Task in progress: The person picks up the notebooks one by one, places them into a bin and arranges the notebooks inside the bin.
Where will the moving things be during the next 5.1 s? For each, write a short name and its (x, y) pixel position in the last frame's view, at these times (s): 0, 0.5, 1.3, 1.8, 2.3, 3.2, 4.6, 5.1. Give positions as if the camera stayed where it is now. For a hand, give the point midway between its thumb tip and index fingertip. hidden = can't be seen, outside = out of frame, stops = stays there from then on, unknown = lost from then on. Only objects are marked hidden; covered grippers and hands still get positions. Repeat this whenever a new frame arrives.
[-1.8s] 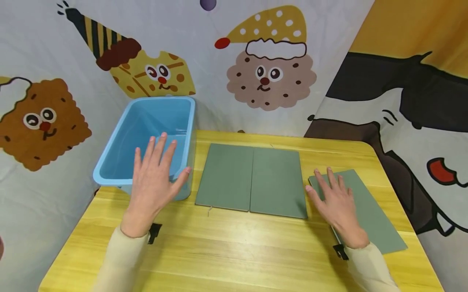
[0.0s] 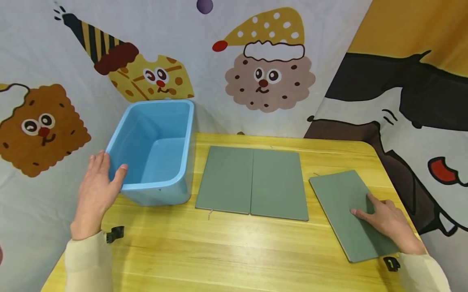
green notebook: (354, 213) (349, 214) (354, 212) (344, 194) (313, 177) (226, 146) (159, 148) (156, 151)
right hand: (366, 202) (366, 202) (380, 194) (380, 180) (350, 162) (264, 129) (180, 124) (175, 128)

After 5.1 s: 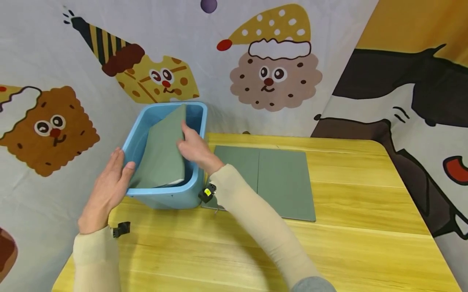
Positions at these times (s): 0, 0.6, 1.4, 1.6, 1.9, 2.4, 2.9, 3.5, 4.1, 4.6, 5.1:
green notebook: (162, 151) (178, 163) stops
green notebook: (285, 182) (285, 182) (285, 182) (285, 182) (285, 182) (285, 182) (287, 181) (287, 180) (290, 177) (294, 168) (280, 157)
right hand: (181, 129) (203, 138) (279, 161) (292, 163) (304, 171) (309, 173) (309, 169) (306, 172) (309, 170) (317, 162) (308, 153)

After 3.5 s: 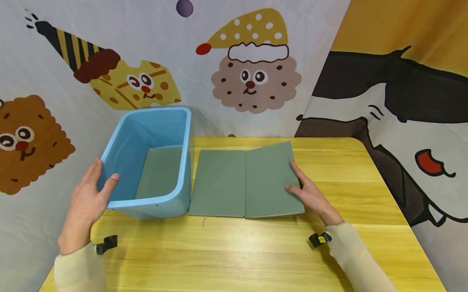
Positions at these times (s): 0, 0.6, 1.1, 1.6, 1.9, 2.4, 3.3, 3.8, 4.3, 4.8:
green notebook: (272, 182) (275, 179) (277, 170) (263, 161) (240, 157) (193, 147) (146, 154) (140, 156) (157, 172) (157, 172)
right hand: (291, 173) (293, 171) (299, 163) (290, 155) (270, 148) (223, 138) (165, 138) (154, 139) (157, 144) (205, 155)

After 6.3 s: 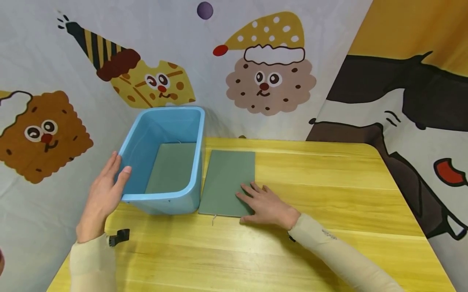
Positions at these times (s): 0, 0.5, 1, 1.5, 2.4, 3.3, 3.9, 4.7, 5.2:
green notebook: (230, 182) (227, 182) (254, 182) (274, 179) (273, 179) (278, 185) (277, 182) (282, 177) (280, 181)
right hand: (239, 207) (244, 207) (269, 207) (281, 202) (279, 179) (284, 172) (282, 176) (285, 204) (294, 191)

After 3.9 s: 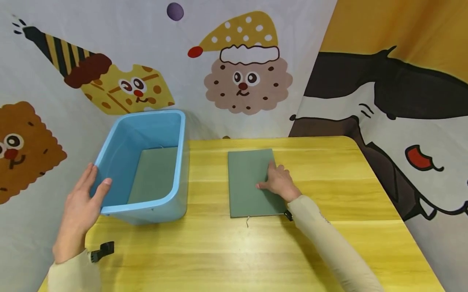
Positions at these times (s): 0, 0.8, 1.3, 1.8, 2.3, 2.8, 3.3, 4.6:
green notebook: (254, 182) (255, 182) (255, 180) (254, 180) (255, 178) (260, 187) (269, 183) (198, 156)
right hand: (267, 173) (270, 201) (279, 188) (272, 179) (271, 173) (280, 180) (288, 177) (229, 154)

